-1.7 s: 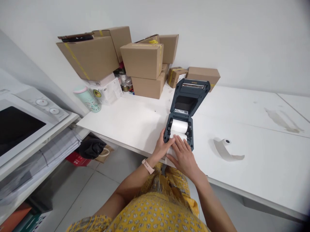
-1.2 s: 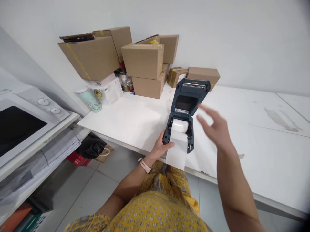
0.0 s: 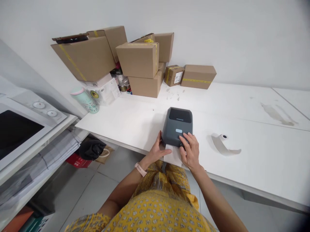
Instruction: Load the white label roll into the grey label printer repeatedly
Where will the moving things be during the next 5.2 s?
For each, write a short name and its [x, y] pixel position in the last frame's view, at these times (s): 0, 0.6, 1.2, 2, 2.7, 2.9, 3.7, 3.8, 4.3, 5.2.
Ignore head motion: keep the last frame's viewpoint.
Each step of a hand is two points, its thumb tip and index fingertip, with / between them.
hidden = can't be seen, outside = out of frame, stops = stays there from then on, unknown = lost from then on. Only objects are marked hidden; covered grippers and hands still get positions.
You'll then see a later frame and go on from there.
grey label printer: [178, 127] [178, 126] [178, 128] [177, 126] [179, 128] [179, 127] [180, 113] stops
large white label roll: [177, 124] [177, 124] [177, 124] [177, 124] [177, 124] [177, 124] [177, 124] [177, 124] [175, 123] [202, 122]
left hand: [170, 149]/[160, 130] [170, 133]/[165, 125] [172, 155]/[170, 160] [160, 139]/[160, 135] [167, 136]/[164, 127] [166, 133]/[164, 125] [167, 125]/[166, 117] [167, 126]/[166, 118] [166, 125]/[167, 122] [166, 125]/[168, 120]
right hand: [182, 146]/[180, 136] [185, 148]/[181, 137] [192, 148]/[186, 137] [179, 136]/[176, 133] [195, 145]/[195, 133] [196, 143]/[196, 131] [197, 76]/[205, 66] [193, 84]/[200, 73] [175, 130]/[170, 119] [200, 126]/[202, 117]

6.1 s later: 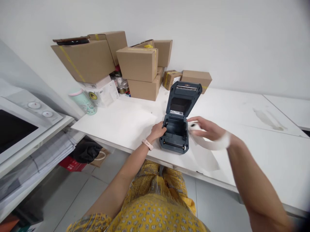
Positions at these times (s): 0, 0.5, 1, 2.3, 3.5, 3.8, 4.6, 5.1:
grey label printer: [178, 117] [178, 118] [177, 118] [178, 117] [177, 117] [177, 118] [176, 130] [176, 131]
small white label roll: [195, 128] [176, 130] hidden [172, 129] [173, 129] [175, 132] stops
left hand: [165, 128]/[166, 124] [165, 129]/[166, 123] [165, 129]/[166, 124] [167, 129]/[166, 124] [169, 132]/[162, 124] [161, 146]/[155, 136] [172, 155]/[175, 154] [171, 152]/[174, 145]
right hand: [193, 131]/[187, 122] [170, 130]/[170, 128] unknown

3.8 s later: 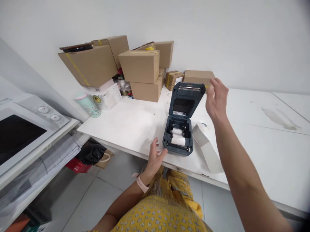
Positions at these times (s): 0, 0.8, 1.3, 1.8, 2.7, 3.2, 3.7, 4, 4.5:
grey label printer: [181, 119] [179, 131] [180, 132] [180, 133] [179, 131] [181, 130] [182, 120] stops
small white label roll: [177, 131] [177, 131] [177, 131] [177, 131] [177, 131] [177, 131] [177, 131] [177, 131] [191, 134]
left hand: [165, 148]/[159, 138] [176, 157]/[179, 156] [174, 154]/[177, 146] [173, 151]/[174, 161] [159, 143]/[161, 140] [163, 126]/[164, 118] [172, 131]/[169, 121] [171, 130]/[169, 118] [168, 131]/[167, 118]
right hand: [208, 89]/[207, 83] [187, 151]/[182, 140] [189, 152]/[184, 141] [190, 154]/[186, 143] [182, 140]/[178, 140] [201, 135]/[203, 120] [199, 92]/[211, 80] [181, 125]/[177, 124] unknown

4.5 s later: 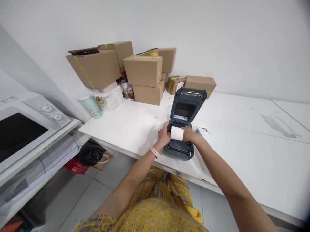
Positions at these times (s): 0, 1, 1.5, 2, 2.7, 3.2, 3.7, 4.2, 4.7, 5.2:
large white label roll: [203, 132] [203, 132] [205, 131] [206, 124] [177, 131] [179, 131] stops
small white label roll: [193, 139] [213, 144] stops

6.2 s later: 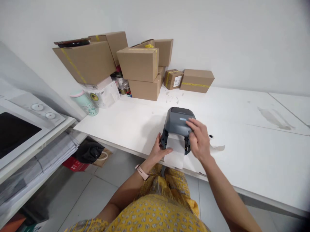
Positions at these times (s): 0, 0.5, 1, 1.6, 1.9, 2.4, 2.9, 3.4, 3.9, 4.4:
grey label printer: [178, 129] [179, 130] [179, 129] [179, 130] [178, 131] [177, 132] [178, 128] [180, 122] [178, 131] [177, 132]
left hand: [173, 148]/[160, 132] [167, 143]/[170, 133] [167, 140]/[172, 138] [169, 153]/[168, 160] [174, 159]/[170, 166] [160, 145]/[161, 150] [180, 125]/[182, 114] [183, 125]/[185, 115] [168, 155]/[169, 160] [175, 159]/[173, 164]
right hand: [191, 133]/[186, 122] [185, 152]/[182, 140] [188, 151]/[180, 142] [193, 147]/[189, 138] [191, 149]/[186, 140] [194, 146]/[188, 139] [178, 126]/[173, 119] [174, 127]/[170, 124] [193, 150]/[189, 139] [187, 145]/[182, 139]

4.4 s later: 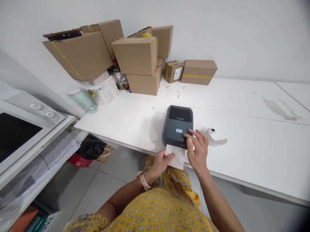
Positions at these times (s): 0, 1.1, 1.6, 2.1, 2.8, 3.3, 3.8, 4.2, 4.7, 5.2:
grey label printer: [178, 127] [179, 126] [180, 125] [180, 114] stops
large white label roll: hidden hidden hidden [178, 123] [176, 121] [212, 111] [200, 117] stops
small white label roll: [212, 132] [212, 132] [212, 132] [212, 132] [212, 132] [212, 132] [212, 132] [213, 132] [221, 122] [179, 124]
left hand: [176, 154]/[174, 159] [167, 140]/[163, 128] [165, 132]/[161, 119] [167, 124]/[165, 117] [167, 126]/[167, 125] stops
right hand: [189, 139]/[183, 134] [192, 145]/[196, 133] [197, 138]/[199, 123] [196, 79]/[203, 64] [174, 128]/[171, 115] [208, 116]/[206, 102] [195, 120]/[200, 111] [215, 133]/[210, 127] [221, 122]/[211, 117] [178, 127]/[175, 124]

